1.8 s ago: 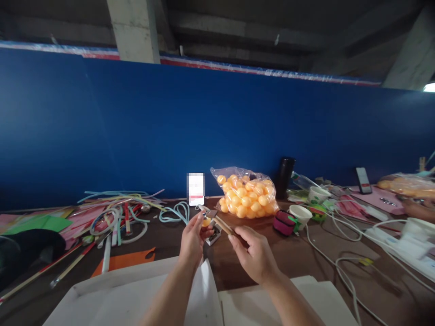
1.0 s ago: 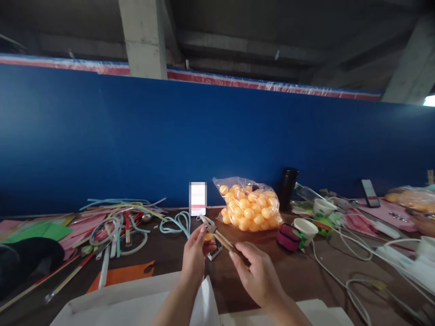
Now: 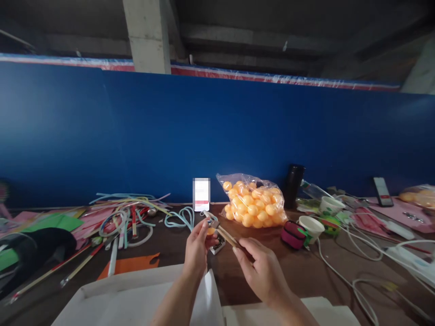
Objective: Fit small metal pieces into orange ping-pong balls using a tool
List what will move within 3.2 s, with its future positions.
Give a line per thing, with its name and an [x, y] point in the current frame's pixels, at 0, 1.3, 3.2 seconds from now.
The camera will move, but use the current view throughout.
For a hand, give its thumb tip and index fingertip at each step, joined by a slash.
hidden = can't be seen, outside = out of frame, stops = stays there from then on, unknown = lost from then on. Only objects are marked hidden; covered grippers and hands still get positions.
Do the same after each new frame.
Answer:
wooden-handled hammer: [234, 243] [282, 277] [274, 281]
orange ping-pong ball with metal fitting: [210, 229] [200, 227] [163, 227]
left hand: [210, 222]/[210, 218] [201, 222]/[199, 216] [168, 228]/[168, 214]
right hand: [239, 249]/[233, 242] [265, 279]/[254, 271] [229, 253]/[227, 255]

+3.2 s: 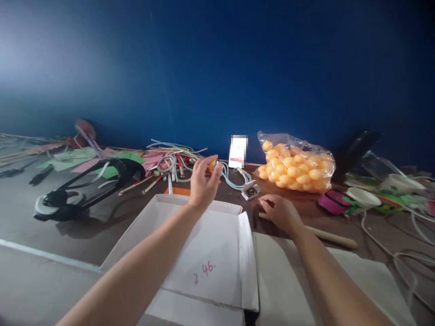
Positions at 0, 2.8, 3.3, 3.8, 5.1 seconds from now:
orange ping-pong ball with metal fitting: [213, 166] [190, 180] [186, 181] hidden [196, 186]
left hand: [219, 166]/[217, 157] [194, 179]/[195, 172] [190, 179]/[190, 173] unknown

